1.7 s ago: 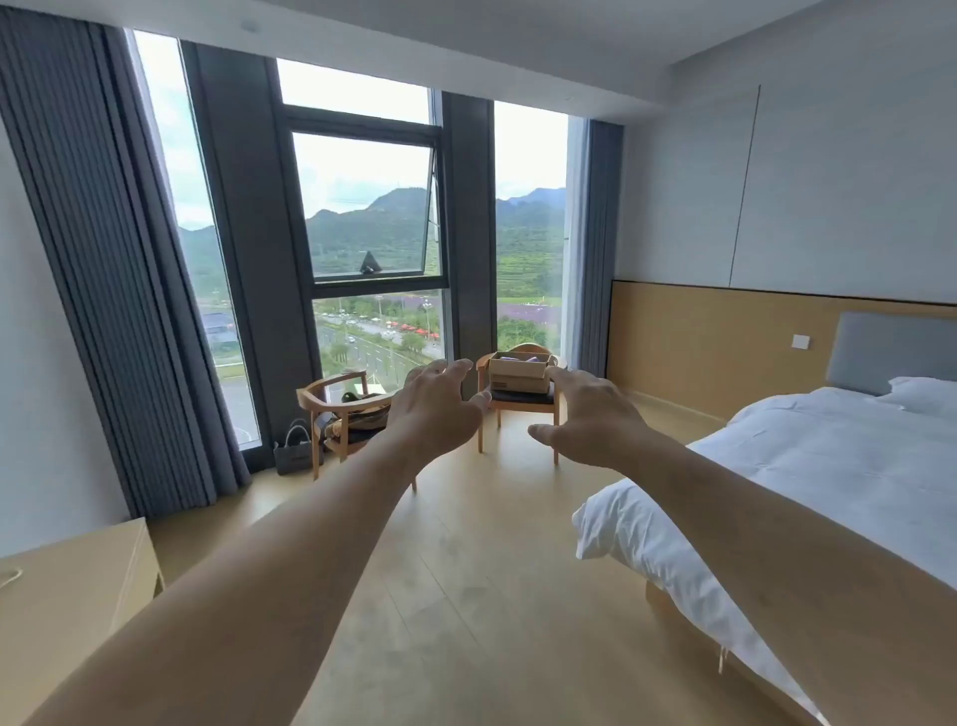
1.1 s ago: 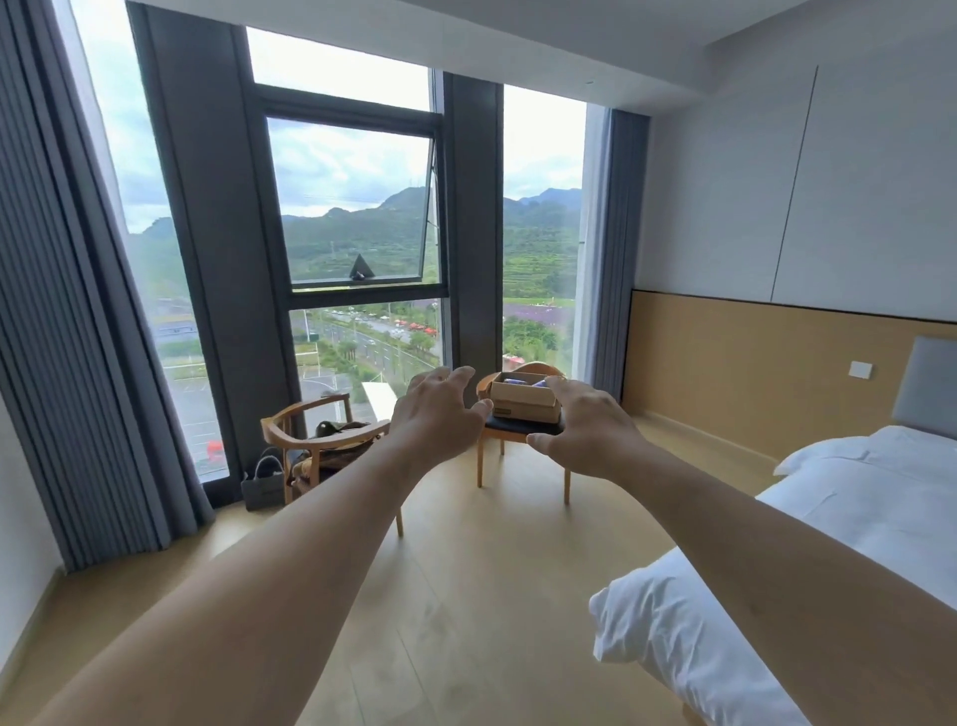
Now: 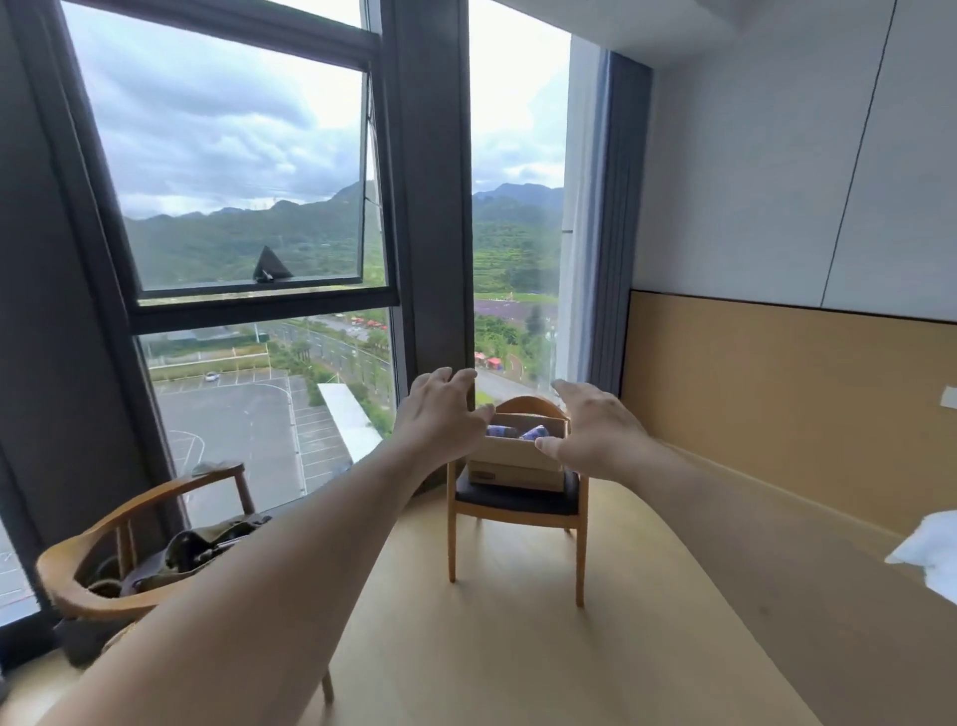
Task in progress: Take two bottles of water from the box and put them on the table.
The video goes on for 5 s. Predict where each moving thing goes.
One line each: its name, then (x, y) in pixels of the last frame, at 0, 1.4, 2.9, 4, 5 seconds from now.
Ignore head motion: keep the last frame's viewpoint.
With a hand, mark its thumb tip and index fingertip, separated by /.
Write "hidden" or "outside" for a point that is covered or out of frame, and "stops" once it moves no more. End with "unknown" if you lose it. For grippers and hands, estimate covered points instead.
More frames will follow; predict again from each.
water bottle with purple cap: hidden hidden hidden (491, 374) (368, 342)
water bottle with purple cap: hidden hidden hidden (516, 377) (397, 337)
left hand: (491, 404)/(471, 367) (498, 311)/(493, 302) (510, 431)/(509, 428) (497, 376)/(487, 372) (379, 341)/(355, 329)
right hand: (535, 436)/(552, 375) (508, 323)/(517, 307) (530, 444)/(524, 440) (512, 380)/(516, 375) (395, 346)/(389, 327)

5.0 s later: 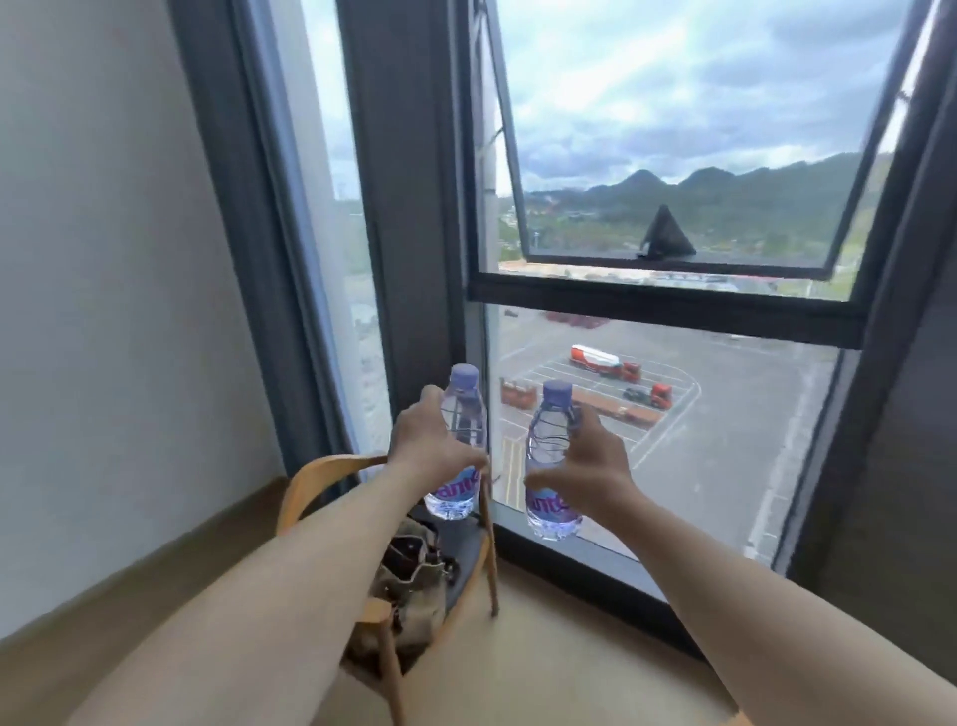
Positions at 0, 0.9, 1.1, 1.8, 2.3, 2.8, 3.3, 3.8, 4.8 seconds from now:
water bottle with purple cap: (459, 443) outside outside hidden hidden hidden outside outside outside
water bottle with purple cap: (553, 461) outside outside outside outside outside outside outside outside
left hand: (489, 452)/(451, 406) outside outside unknown
right hand: (521, 482)/(555, 427) outside outside unknown

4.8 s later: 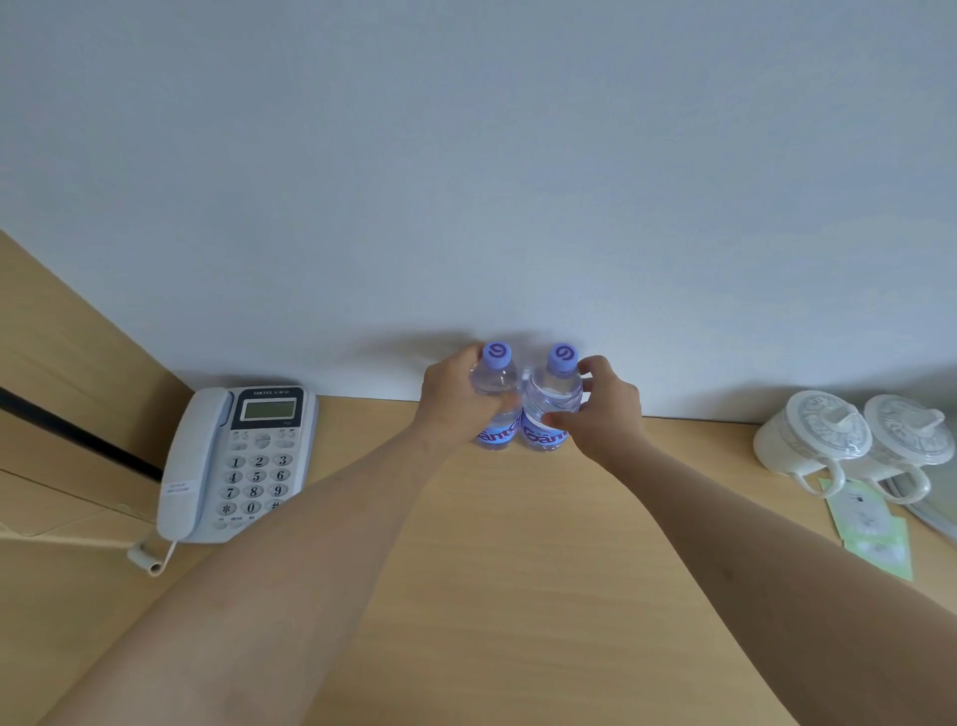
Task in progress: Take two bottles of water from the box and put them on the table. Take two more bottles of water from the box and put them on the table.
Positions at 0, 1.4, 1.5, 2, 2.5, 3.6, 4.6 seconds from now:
water bottle with purple cap: (496, 395) (508, 419) (508, 419) (508, 419) hidden hidden hidden
left hand: (517, 399)/(498, 364) (549, 364)/(498, 299) (583, 351)/(541, 277) (873, 506)/(892, 379) unknown
right hand: (544, 417)/(573, 372) (576, 399)/(611, 337) (598, 391)/(641, 322) (858, 588)/outside unknown

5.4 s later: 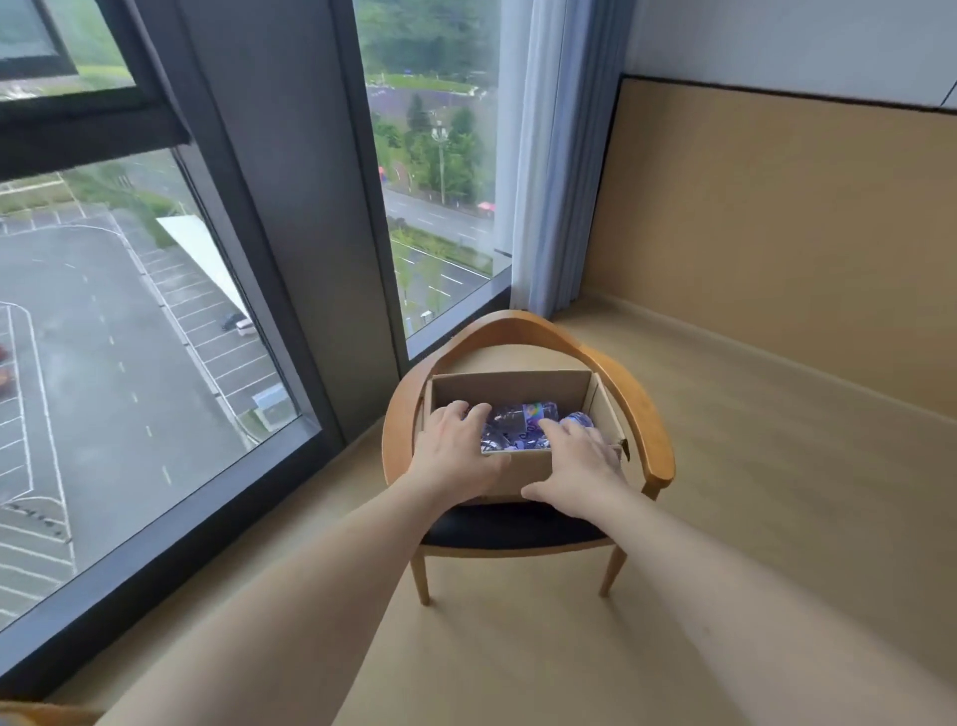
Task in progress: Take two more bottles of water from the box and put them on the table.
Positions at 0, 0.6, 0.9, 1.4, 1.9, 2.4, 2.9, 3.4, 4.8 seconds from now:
water bottle with purple cap: hidden (479, 440) (479, 440) (480, 436) (480, 426) (461, 383) (298, 436) hidden hidden
water bottle with colourful label: (574, 428) (574, 428) (574, 428) (563, 428) (553, 422) (504, 387) (395, 398) outside hidden
left hand: (509, 448)/(483, 400) (501, 411)/(486, 393) (492, 429)/(500, 416) (490, 456)/(503, 448) (492, 443)/(498, 436) (472, 385)/(464, 372) (312, 400)/(283, 400) unknown
right hand: (518, 484)/(543, 416) (531, 427)/(533, 402) (542, 436)/(531, 426) (554, 445)/(543, 443) (551, 434)/(537, 422) (503, 398)/(506, 381) (373, 421)/(376, 391) outside unknown

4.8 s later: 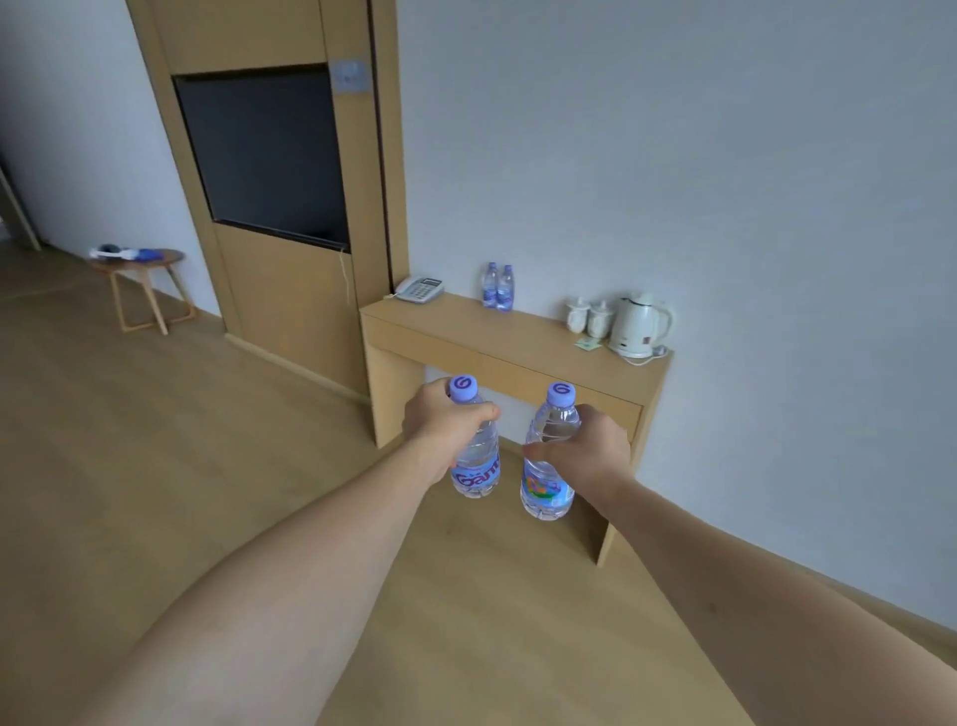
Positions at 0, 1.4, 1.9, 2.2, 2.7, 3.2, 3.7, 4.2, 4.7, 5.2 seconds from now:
water bottle with purple cap: (473, 439) (450, 280) (465, 273) (480, 275) (512, 286) (518, 290) stops
water bottle with colourful label: (552, 454) (485, 291) (494, 285) (506, 289) (534, 298) stops
left hand: (498, 407)/(479, 398) (461, 263)/(455, 263) (475, 260)/(472, 260) (491, 262)/(485, 262) (520, 278)/(514, 276) (528, 286)/(520, 279) (517, 279)/(522, 277) stops
right hand: (524, 446)/(551, 433) (471, 284)/(487, 281) (481, 277)/(502, 272) (493, 281)/(514, 276) (520, 291)/(538, 287) (535, 293)/(539, 287) (528, 288)/(541, 286) (524, 287)/(542, 286) (529, 285)/(542, 284) (533, 288)/(542, 284)

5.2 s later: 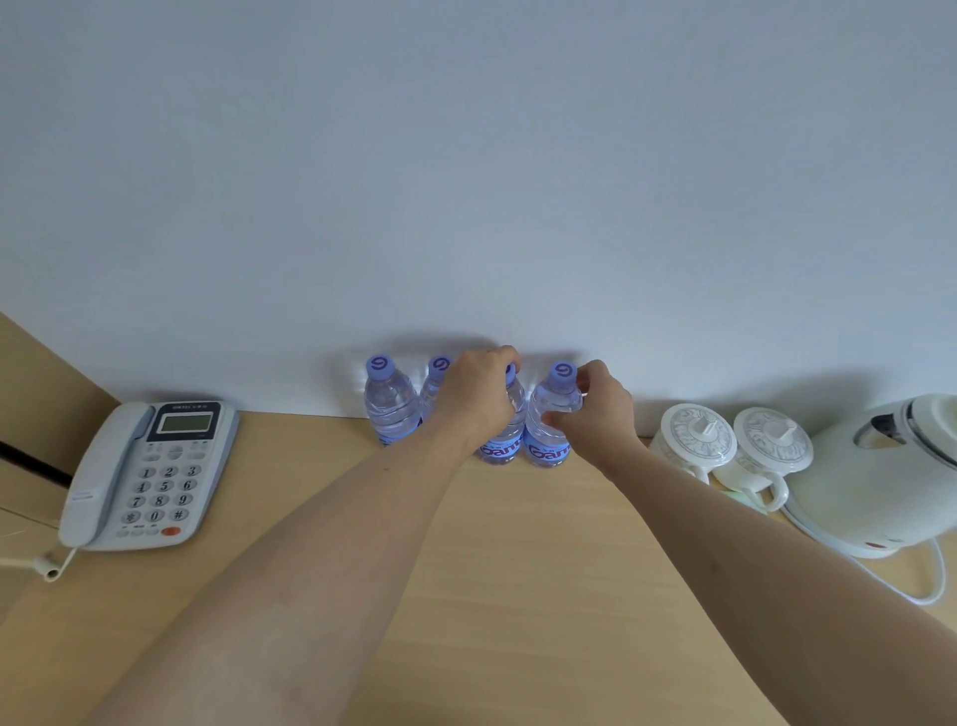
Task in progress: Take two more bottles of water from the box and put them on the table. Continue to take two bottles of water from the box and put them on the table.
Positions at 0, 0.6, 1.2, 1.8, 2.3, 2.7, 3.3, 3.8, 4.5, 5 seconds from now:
left hand: (491, 399)/(508, 381) (508, 396)/(508, 366) (646, 612)/(663, 514) unknown
right hand: (550, 412)/(571, 385) (553, 423)/(591, 369) (675, 697)/(781, 613) unknown

